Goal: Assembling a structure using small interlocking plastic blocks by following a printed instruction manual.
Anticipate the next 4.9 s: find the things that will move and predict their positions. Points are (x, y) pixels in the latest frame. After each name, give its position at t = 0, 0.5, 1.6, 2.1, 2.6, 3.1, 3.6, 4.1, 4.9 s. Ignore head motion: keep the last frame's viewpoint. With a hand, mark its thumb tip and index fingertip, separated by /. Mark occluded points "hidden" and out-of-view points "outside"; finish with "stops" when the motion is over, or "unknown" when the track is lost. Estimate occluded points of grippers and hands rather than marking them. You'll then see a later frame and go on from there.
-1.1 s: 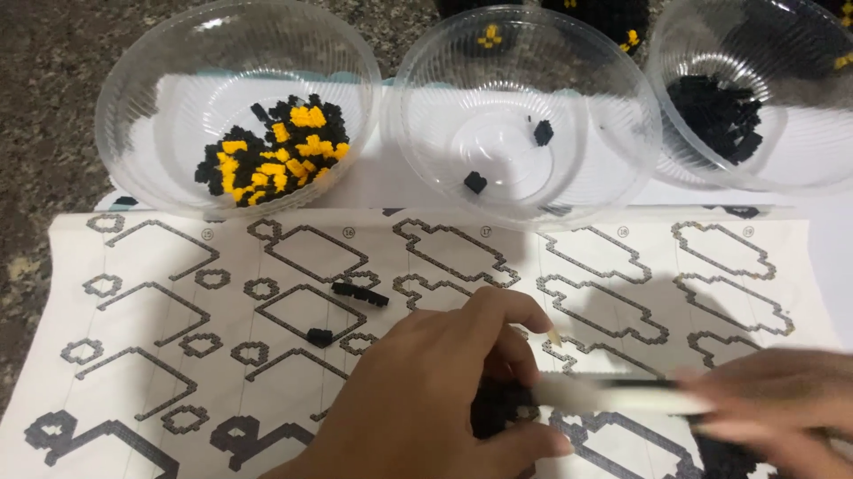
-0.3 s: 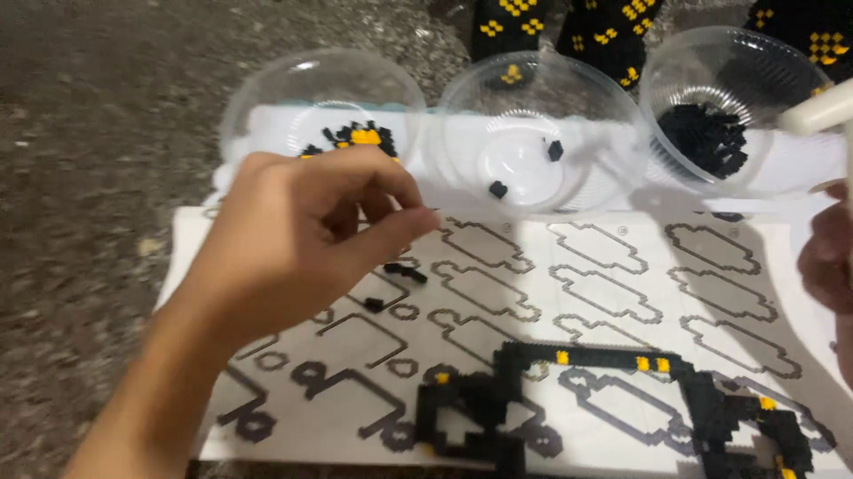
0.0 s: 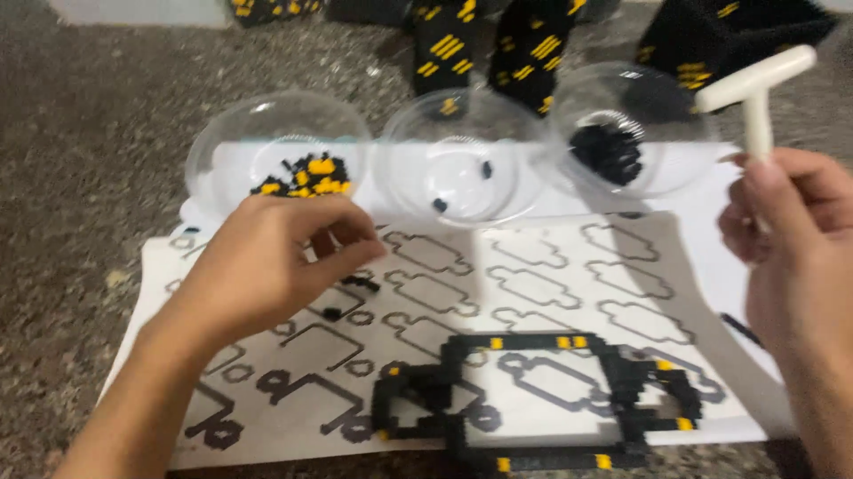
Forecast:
small white plastic hammer: (757, 109) outside hidden hidden (743, 121) (632, 193) (602, 294) (571, 307) (564, 347)
left hand: (379, 250)/(375, 252) (286, 179)/(288, 181) (236, 193)/(281, 170) (250, 197)/(315, 194) (311, 176)/(317, 172) (475, 293)/(485, 288) (472, 317)/(493, 300) (468, 331)/(484, 317) (521, 338)/(487, 311)
right hand: (756, 166)/(752, 172) (810, 133)/(772, 169) unknown

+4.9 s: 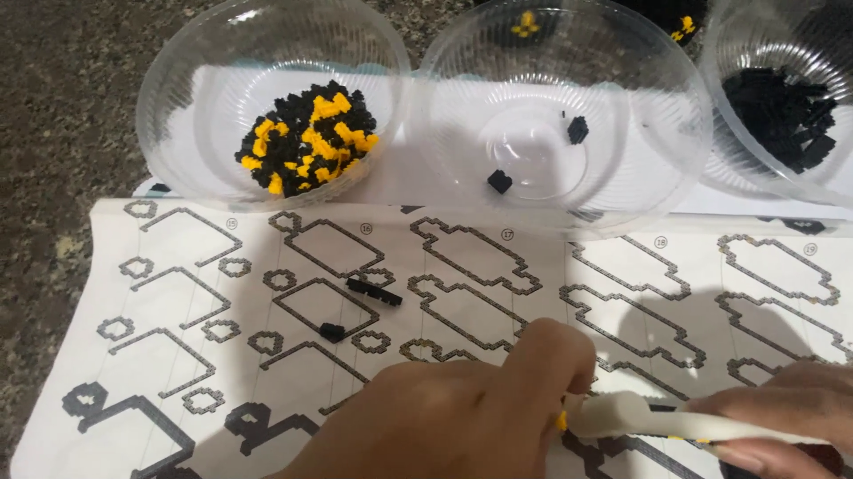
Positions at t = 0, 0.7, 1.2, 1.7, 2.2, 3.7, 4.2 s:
small white plastic hammer: (660, 423) (644, 442) (644, 441) (685, 330) (676, 331) stops
small yellow block: (561, 420) hidden hidden (557, 449) hidden (553, 423) (553, 422)
left hand: outside/(568, 400) (577, 462)/(563, 401) (580, 464)/(559, 399) (518, 447)/(543, 362) (513, 433)/(539, 372) (506, 442)/(526, 368) (507, 436)/(529, 366)
right hand: (718, 442)/(687, 402) (728, 472)/(684, 415) (734, 467)/(694, 418) (755, 360)/(738, 333) outside/(570, 475) (623, 441)/(600, 441) (618, 474)/(610, 460)

